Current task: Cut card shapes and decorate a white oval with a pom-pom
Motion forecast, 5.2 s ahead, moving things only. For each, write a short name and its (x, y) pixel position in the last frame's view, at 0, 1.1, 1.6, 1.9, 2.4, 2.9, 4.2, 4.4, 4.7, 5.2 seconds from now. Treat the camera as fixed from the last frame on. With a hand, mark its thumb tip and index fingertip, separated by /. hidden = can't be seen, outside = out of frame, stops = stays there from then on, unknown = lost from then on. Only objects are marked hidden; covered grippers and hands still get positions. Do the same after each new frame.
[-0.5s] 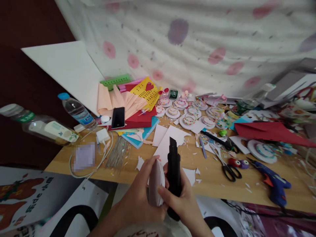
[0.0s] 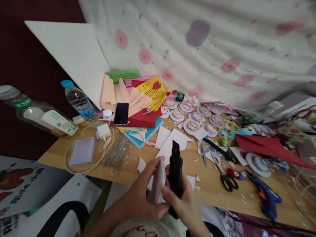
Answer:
white foam oval: (159, 182) (158, 172) (157, 173) (159, 172) (161, 172) (178, 176) (155, 168) (155, 167) (155, 163) (166, 166)
black utility knife: (175, 176) (182, 195) (179, 196) (179, 190) (196, 163) (201, 171) (178, 181) (178, 178) (177, 172) (193, 157)
left hand: (163, 204)/(161, 160) (159, 192)/(161, 153) (164, 195)/(161, 155) unknown
right hand: (164, 185)/(165, 170) (192, 199)/(185, 182) (186, 202)/(181, 184) (185, 194)/(180, 180) (197, 163)/(193, 163) (196, 168)/(191, 166) (176, 185)/(175, 175) (176, 180)/(175, 173) (178, 170)/(178, 168) (190, 158)/(194, 161)

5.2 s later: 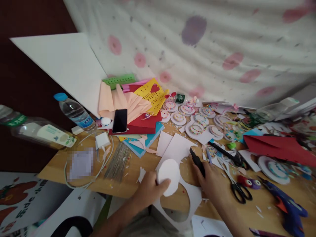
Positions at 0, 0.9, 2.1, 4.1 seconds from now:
white foam oval: (168, 177) (167, 170) stops
left hand: (168, 179)/(164, 186) (152, 148)/(152, 144) (150, 115)/(155, 115) (141, 152)/(143, 151)
right hand: (194, 165)/(199, 169) (189, 161)/(192, 154) (163, 160)/(165, 145) (162, 128)/(158, 125)

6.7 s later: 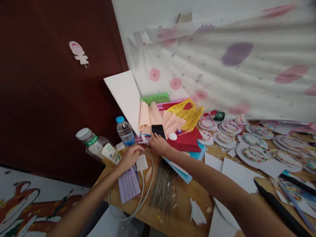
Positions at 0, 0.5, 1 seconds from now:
left hand: (141, 149)/(146, 150) (149, 153)/(152, 150) (158, 154)/(158, 149)

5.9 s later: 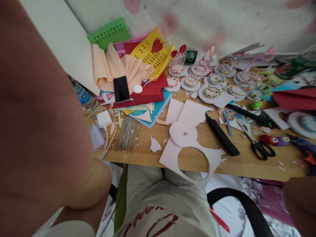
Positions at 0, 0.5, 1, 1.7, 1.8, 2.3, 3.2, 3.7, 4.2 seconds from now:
blue hot glue gun: (305, 148) (305, 148) (305, 148) (305, 148) (305, 148) (305, 148) (305, 148) outside (251, 137)

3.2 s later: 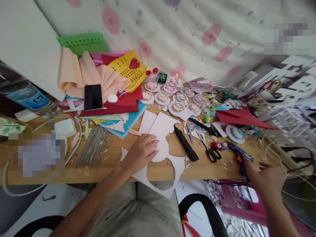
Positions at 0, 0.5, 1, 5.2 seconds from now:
blue hot glue gun: (241, 156) (252, 156) (205, 146) (184, 147)
left hand: (157, 149)/(161, 143) (158, 147)/(160, 147) (149, 162)/(153, 160) (147, 160)/(152, 158)

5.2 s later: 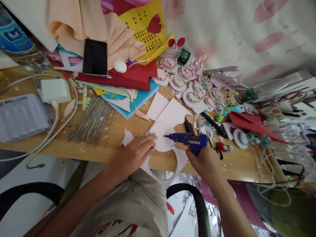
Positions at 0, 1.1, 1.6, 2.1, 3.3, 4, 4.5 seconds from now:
blue hot glue gun: (192, 141) (196, 141) (197, 140) (197, 139) (208, 137) hidden hidden

